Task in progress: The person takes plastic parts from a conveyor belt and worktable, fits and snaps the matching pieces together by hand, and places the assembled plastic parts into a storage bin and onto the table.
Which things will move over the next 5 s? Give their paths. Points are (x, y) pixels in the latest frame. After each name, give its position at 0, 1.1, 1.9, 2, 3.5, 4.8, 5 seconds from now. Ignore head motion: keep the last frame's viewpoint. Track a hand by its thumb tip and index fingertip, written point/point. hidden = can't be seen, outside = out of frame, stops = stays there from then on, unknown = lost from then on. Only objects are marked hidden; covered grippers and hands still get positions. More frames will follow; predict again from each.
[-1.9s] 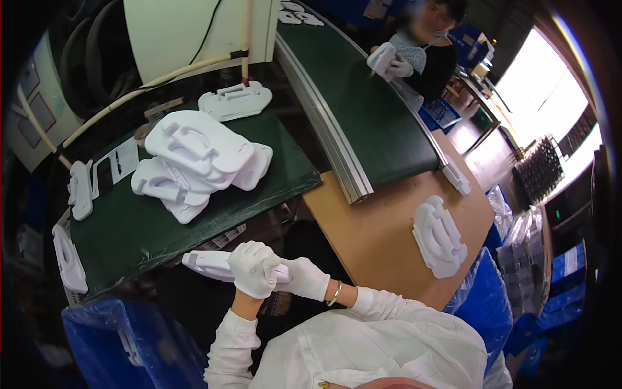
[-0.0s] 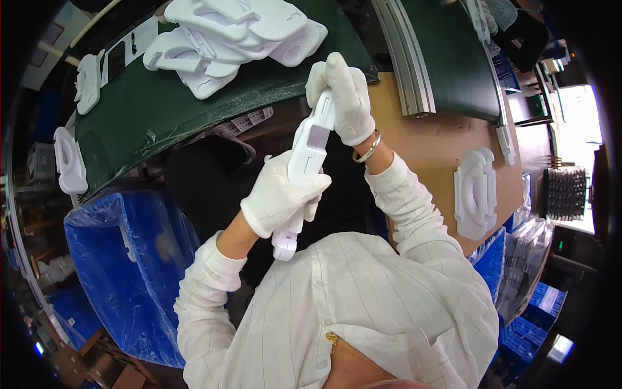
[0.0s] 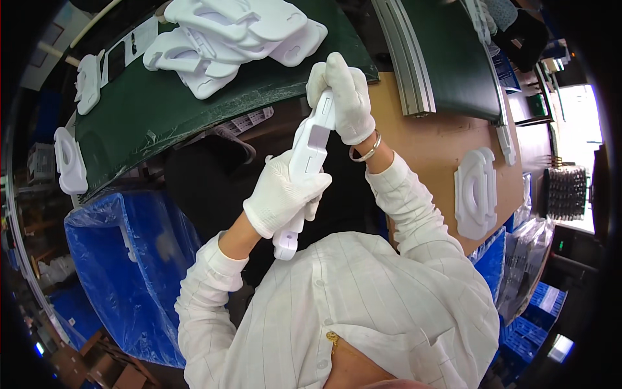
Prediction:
white plastic handle assembly: (306, 175) (287, 147) (208, 96) (175, 107) (75, 149) (73, 141) (75, 146)
left hand: (328, 179)/(319, 177) (291, 152)/(288, 172) (172, 140)/(143, 117) (192, 164)/(169, 122) (82, 165)/(77, 165) (73, 152)/(58, 156) (138, 93)/(129, 81)
right hand: (335, 56)/(318, 104) (324, 117)/(303, 138) (257, 133)/(255, 102) (228, 138)/(220, 117) (257, 177)/(252, 178) (229, 14)/(230, 1) (234, 13)/(241, 4)

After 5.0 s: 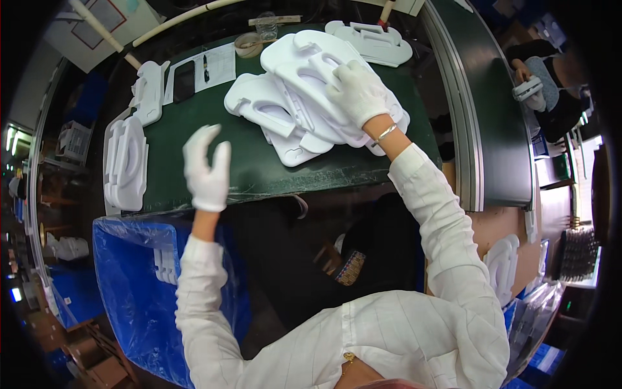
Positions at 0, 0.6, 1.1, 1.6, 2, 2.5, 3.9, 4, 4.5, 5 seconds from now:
white plastic handle half-shell: (326, 83) (419, 104) (451, 119) (376, 144) (382, 198) (396, 185) (407, 208) stops
white plastic handle half-shell: hidden (327, 81) (347, 102) (366, 145) (339, 231) (381, 200) (395, 224) stops
left hand: (224, 144)/(216, 128) (312, 98)/(321, 95) (351, 133)/(347, 102) (370, 188)/(379, 151) (300, 176)/(377, 179) (404, 256)/(388, 193) (402, 236)/(395, 194) (401, 236)/(395, 193) (405, 228)/(400, 185) (390, 211)/(401, 181)
right hand: (334, 85)/(341, 76) (452, 94)/(441, 93) (466, 149)/(463, 137) (377, 214)/(405, 187) (407, 232)/(405, 234) (414, 230)/(417, 198) (409, 250)/(434, 193) (407, 252)/(434, 196) (418, 231)/(432, 194) (414, 231)/(425, 194)

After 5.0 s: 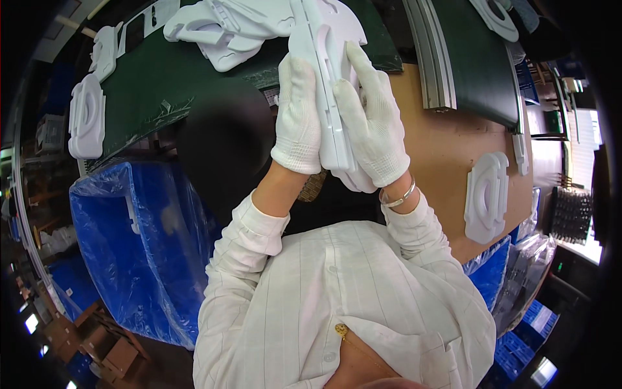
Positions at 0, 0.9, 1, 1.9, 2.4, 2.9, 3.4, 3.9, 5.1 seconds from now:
white plastic handle half-shell: (340, 83) (296, 35) (310, 34) (330, 85) (313, 117) (308, 113) (303, 133) (302, 120) (327, 135)
white plastic handle half-shell: (317, 86) (286, 49) (298, 50) (322, 103) (307, 132) (302, 125) (298, 145) (299, 131) (313, 135)
left hand: (293, 62)/(318, 45) (283, 58)/(264, 42) (294, 63)/(278, 42) (229, 51)/(220, 51) (143, 55)/(219, 55) (150, 56)/(205, 55) (235, 66)/(260, 77) (316, 100)/(312, 95) (311, 115)/(317, 116)
right hand: (340, 93)/(350, 53) (340, 139)/(326, 139) (353, 117)/(318, 107) (383, 121)/(364, 110) (359, 151)/(378, 124) (340, 149)/(349, 123) (336, 150)/(348, 111) (324, 144)/(334, 109) (372, 47)/(333, 53)

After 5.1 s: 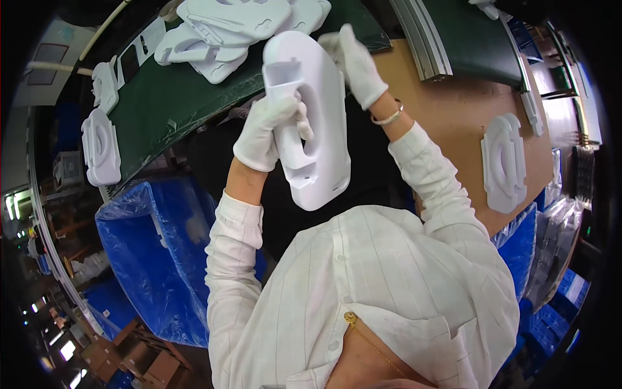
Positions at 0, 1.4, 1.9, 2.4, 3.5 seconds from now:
white plastic handle half-shell: (311, 119) (495, 150) (498, 159) stops
white plastic handle half-shell: (299, 122) (489, 151) (495, 164) stops
white plastic handle half-shell: (239, 14) (239, 14) (239, 14) (239, 14) (371, 28)
white plastic handle half-shell: (213, 28) (213, 28) (213, 28) (213, 28) outside
left hand: (298, 104)/(305, 103) (423, 134)/(428, 143) (393, 108)/(399, 118) (213, 41)/(207, 39) (250, 9)/outside
right hand: (348, 27)/(313, 41) (492, 179)/(505, 175) (502, 181)/(515, 177) (344, 46)/(341, 21) (389, 22)/(366, 22)

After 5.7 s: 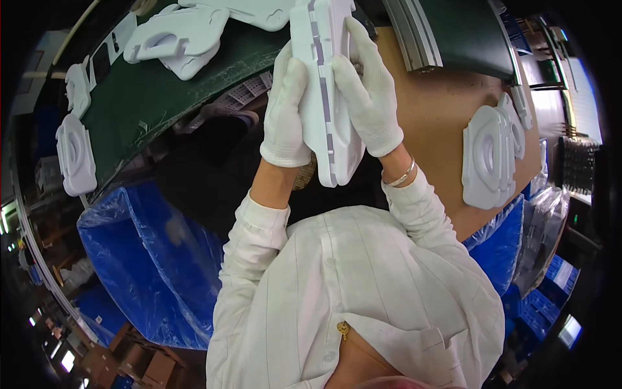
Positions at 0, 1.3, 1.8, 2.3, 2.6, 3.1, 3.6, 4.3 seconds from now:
white plastic handle half-shell: (337, 88) (332, 93) (333, 87) (334, 87) (331, 94) (295, 69) (303, 85) hidden
white plastic handle half-shell: (309, 92) (302, 100) (303, 93) (301, 94) (303, 100) (282, 71) (290, 86) hidden
left hand: (290, 60)/(306, 40) (281, 70)/(299, 52) (286, 70)/(297, 47) (282, 74)/(292, 48) (287, 74)/(298, 55) (290, 86)/(278, 65) (286, 92)/(271, 61) (289, 96)/(270, 61)
right hand: (333, 65)/(354, 26) (323, 71)/(337, 33) (327, 72)/(339, 35) (329, 75)/(343, 34) (326, 79)/(337, 36) (305, 78)/(301, 61) unknown

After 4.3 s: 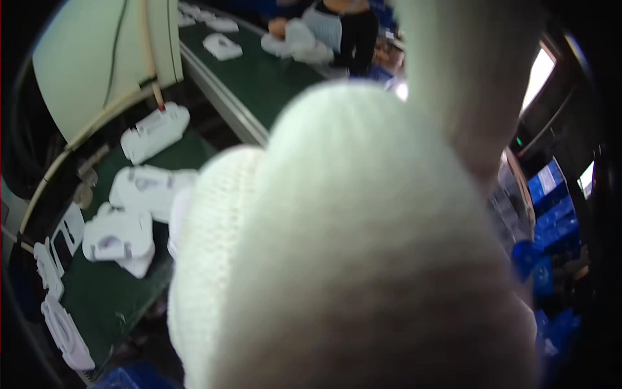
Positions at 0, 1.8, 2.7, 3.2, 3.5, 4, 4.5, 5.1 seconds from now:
white plastic handle half-shell: hidden (195, 244) (190, 236) (188, 240) (198, 222) (196, 217) (178, 213) (190, 220)
white plastic handle half-shell: hidden (192, 257) (186, 248) (186, 253) (195, 236) (193, 229) (177, 225) (197, 229)
left hand: (214, 277)/(194, 253) (148, 249)/(147, 234) (101, 218)/(118, 211) (70, 217)/(114, 221) (84, 197)/(124, 199) (134, 191)/(141, 196) (174, 193)/(175, 203) (216, 230)/(188, 217)
right hand: (283, 320)/(181, 115) (233, 288)/(231, 274) (244, 270)/(248, 256) (252, 251)/(246, 233) (254, 250)/(256, 233) (248, 251)/(252, 234) (233, 243)/(229, 218) (239, 172)/(229, 175)

